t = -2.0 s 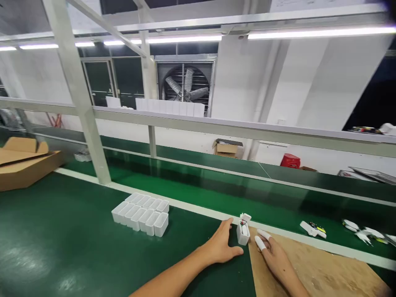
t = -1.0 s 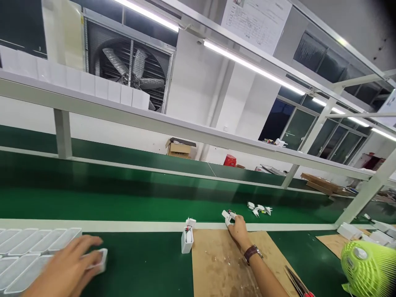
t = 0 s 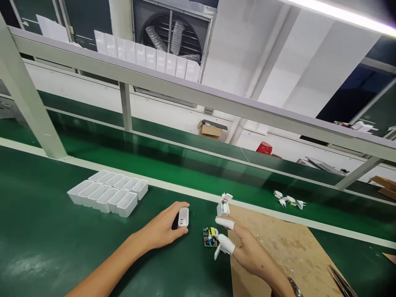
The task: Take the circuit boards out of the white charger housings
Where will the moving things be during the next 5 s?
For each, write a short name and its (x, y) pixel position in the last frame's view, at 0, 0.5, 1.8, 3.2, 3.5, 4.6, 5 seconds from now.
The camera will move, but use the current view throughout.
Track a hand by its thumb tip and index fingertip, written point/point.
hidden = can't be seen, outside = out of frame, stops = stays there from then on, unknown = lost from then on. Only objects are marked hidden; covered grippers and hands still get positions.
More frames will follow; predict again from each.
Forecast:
white charger housing: (183, 218) (187, 222) (196, 224) (198, 225) (198, 225) (189, 232) (196, 230)
circuit board with white plug: (211, 238) (207, 234) (214, 213) (219, 215) (220, 214) hidden (193, 216)
left hand: (183, 228)/(189, 208) (186, 239)/(191, 204) (189, 231)/(201, 205) (192, 230)/(202, 205) (193, 231)/(203, 205) (201, 249)/(205, 217) (198, 249)/(195, 201)
right hand: (221, 242)/(215, 224) (217, 249)/(213, 224) (217, 236)/(216, 217) stops

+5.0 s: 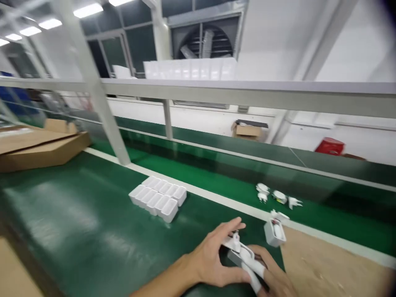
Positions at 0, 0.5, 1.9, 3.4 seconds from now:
white charger housing: (241, 257) (233, 253) (248, 250) (251, 252)
left hand: (246, 284)/(238, 220) (238, 253)/(243, 246) (248, 271)/(244, 223) (253, 271)/(250, 227)
right hand: (258, 273)/(241, 256) (256, 268)/(243, 252) (256, 259)/(254, 240) (259, 257)/(254, 248)

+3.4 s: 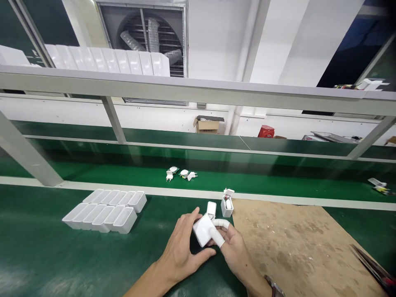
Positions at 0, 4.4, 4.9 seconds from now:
white charger housing: (204, 230) (218, 206) (218, 206)
circuit board with white plug: (381, 188) (222, 239) (215, 237)
right hand: (208, 231)/(208, 226) (218, 247)/(214, 234) unknown

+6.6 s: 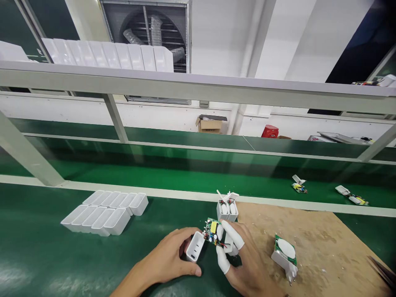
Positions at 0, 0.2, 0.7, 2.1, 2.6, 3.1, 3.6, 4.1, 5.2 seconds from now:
white charger housing: (195, 247) (195, 239) (196, 241) (203, 246) (203, 241) (203, 235) (205, 239) (211, 241) (218, 210)
circuit board with white plug: (213, 231) (208, 243) (206, 242) (211, 248) (210, 242) (209, 238) (206, 237) hidden hidden
left hand: (201, 275)/(202, 235) (195, 252)/(199, 228) (194, 243)/(201, 226) (205, 258)/(208, 234) unknown
right hand: (228, 245)/(222, 223) (225, 255)/(218, 229) (222, 257)/(213, 230) (212, 260)/(208, 233) unknown

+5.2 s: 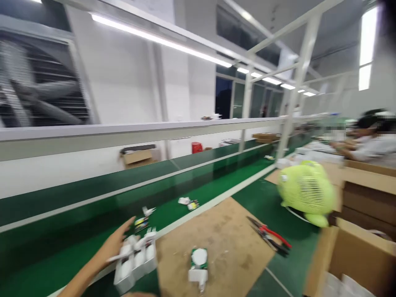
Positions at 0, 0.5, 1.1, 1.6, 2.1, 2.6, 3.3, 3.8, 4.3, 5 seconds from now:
circuit board with white plug: (142, 222) (142, 222) (142, 222) (142, 222) outside outside outside outside outside outside

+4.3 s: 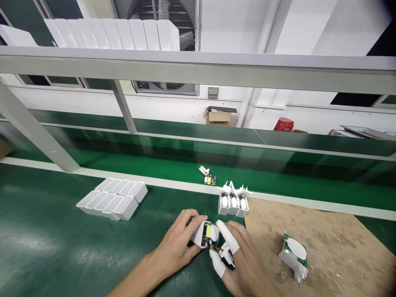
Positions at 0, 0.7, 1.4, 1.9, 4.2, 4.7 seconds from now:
white charger housing with board and plug: (243, 206) (243, 206) (243, 206) (243, 206) (225, 207) (211, 170)
white charger housing: (233, 205) (233, 205) (233, 205) (233, 205) (218, 201) (206, 166)
white charger housing: (223, 204) (223, 204) (223, 204) (223, 204) (211, 194) (201, 162)
white charger housing: (200, 234) (207, 238) (210, 236) (210, 235) hidden hidden
left hand: (198, 237)/(209, 220) (205, 245)/(207, 211) (201, 236)/(206, 217) (211, 256)/(201, 207) (228, 210)/(204, 169) (212, 169)/(194, 148)
right hand: (221, 248)/(219, 223) (217, 248)/(207, 233) (215, 248)/(205, 234) (216, 236)/(209, 226) (228, 227)/(226, 208) (228, 229)/(225, 209)

